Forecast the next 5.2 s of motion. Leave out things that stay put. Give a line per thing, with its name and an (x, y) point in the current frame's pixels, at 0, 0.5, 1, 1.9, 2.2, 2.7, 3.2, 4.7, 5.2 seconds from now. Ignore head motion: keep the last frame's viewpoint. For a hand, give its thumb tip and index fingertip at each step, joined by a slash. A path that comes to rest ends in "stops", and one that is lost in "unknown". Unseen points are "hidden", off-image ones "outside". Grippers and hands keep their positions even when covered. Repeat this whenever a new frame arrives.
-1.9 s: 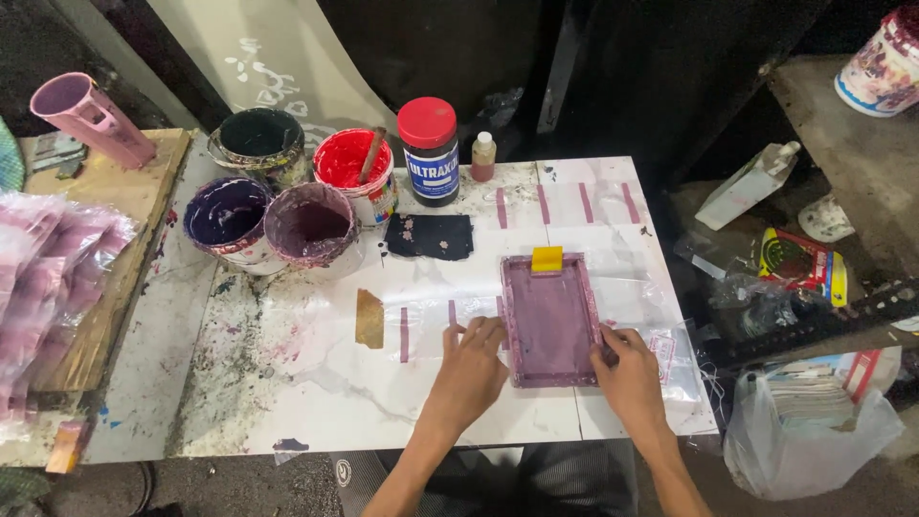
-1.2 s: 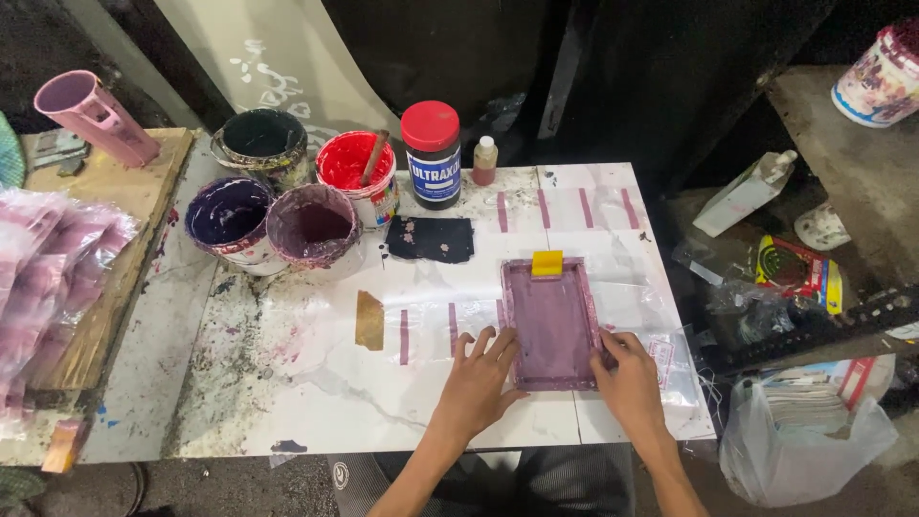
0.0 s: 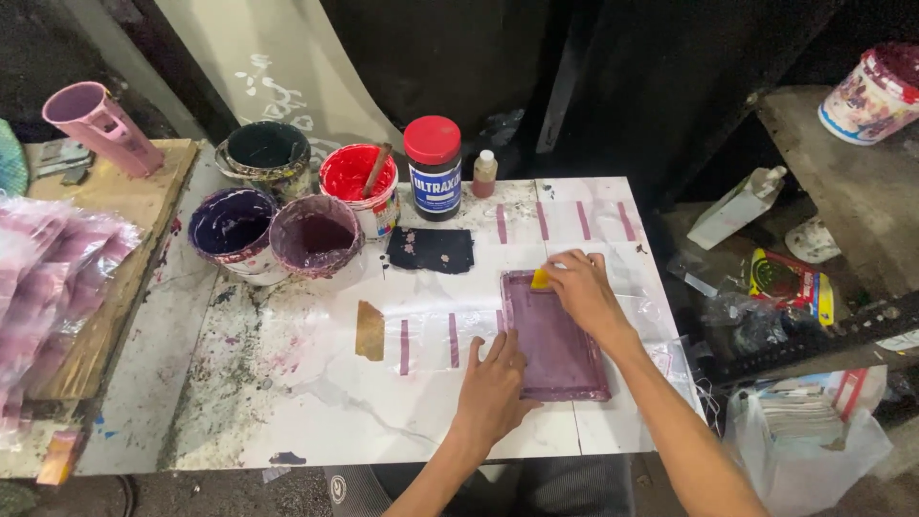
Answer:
small yellow squeegee: (543, 279) (550, 338) (545, 286) (567, 313) (550, 286) (570, 380) (544, 299) (550, 312) (530, 313)
right hand: (552, 280)/(542, 273) (576, 359)/(550, 341) (559, 290)/(549, 290) (581, 320)/(562, 311) (569, 290)/(560, 288) (604, 389)/(582, 381) (545, 293)/(566, 316) (571, 321)/(546, 315) (556, 324)/(532, 321)

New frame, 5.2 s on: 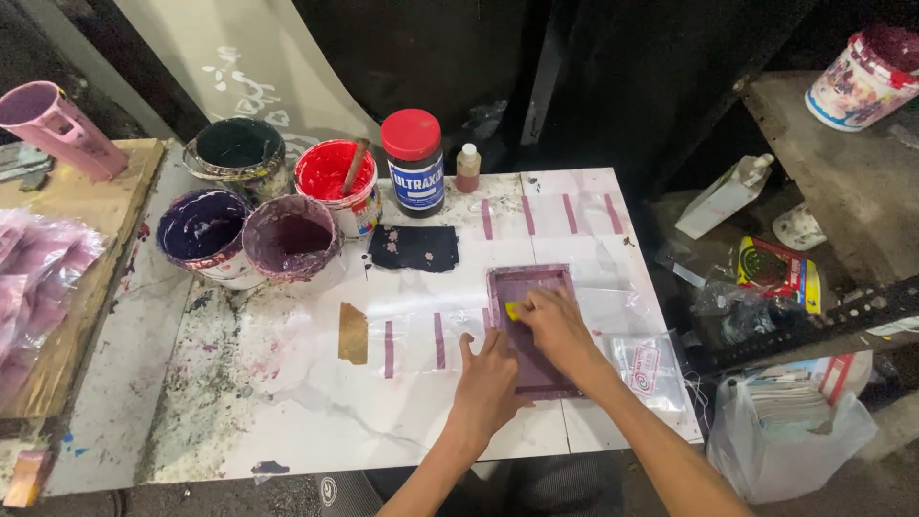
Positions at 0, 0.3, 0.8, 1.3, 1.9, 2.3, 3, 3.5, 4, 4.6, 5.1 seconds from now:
small yellow squeegee: (517, 310) (531, 382) (530, 300) (524, 283) (542, 382) (532, 292) (526, 286) (542, 374) (548, 380) (562, 327) (530, 284)
right hand: (544, 321)/(519, 319) (551, 393)/(526, 385) (536, 309)/(530, 308) (551, 289)/(531, 291) (581, 387)/(551, 396) (546, 296)/(535, 298) (550, 293)/(524, 289) (562, 373)/(559, 391) (567, 373)/(578, 396) (567, 327)/(558, 324) (540, 289)/(530, 290)

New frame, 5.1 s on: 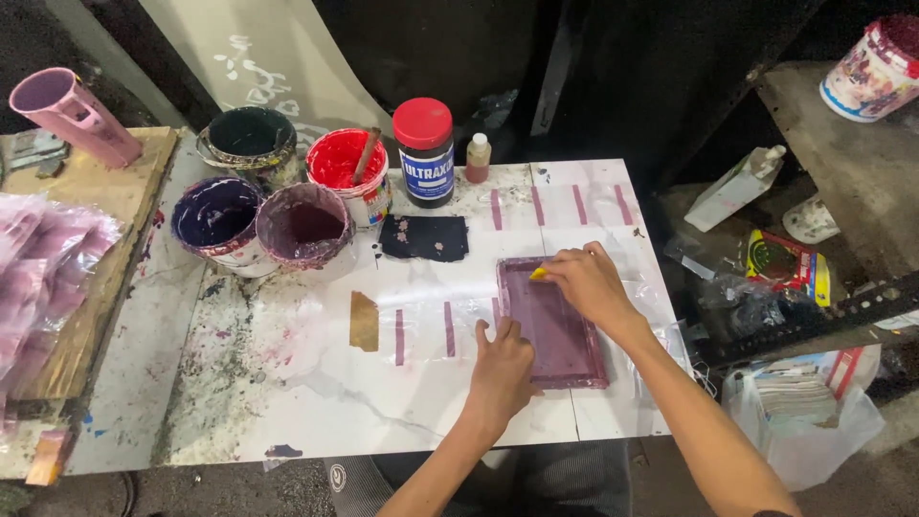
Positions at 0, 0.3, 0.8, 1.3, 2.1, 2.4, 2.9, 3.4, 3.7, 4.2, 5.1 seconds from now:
small yellow squeegee: (540, 273) (538, 267) (541, 266) (540, 279) (554, 371) (564, 326) (542, 265) stops
left hand: (536, 394)/(520, 359) (537, 393)/(520, 356) (537, 392)/(519, 352) (538, 392)/(521, 352) (537, 393)/(516, 361) (536, 395)/(519, 357) (537, 395)/(520, 355) (539, 393)/(518, 351) (486, 357)/(489, 334) (469, 357)/(476, 349) (472, 355)/(478, 357)
right hand: (549, 278)/(539, 278) (546, 267)/(537, 261) (583, 273)/(564, 265) (545, 281)/(540, 276) (575, 376)/(557, 369) (580, 336)/(570, 343) (547, 264)/(543, 275) (583, 263)/(572, 248) (600, 325)/(594, 309) (590, 351)/(592, 325) (589, 352)/(592, 324)

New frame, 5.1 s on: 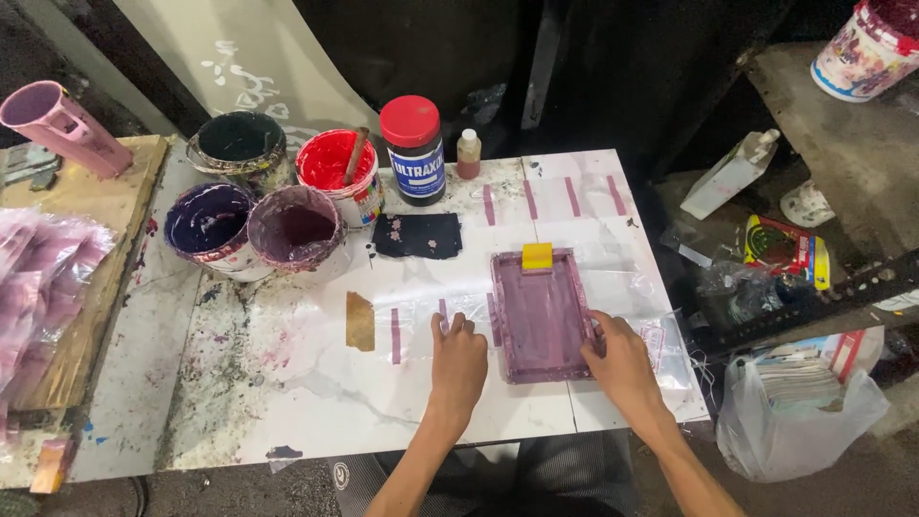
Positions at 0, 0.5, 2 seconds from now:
left hand: (470, 351)/(476, 353) (471, 350)/(475, 354) (492, 330)/(501, 302)

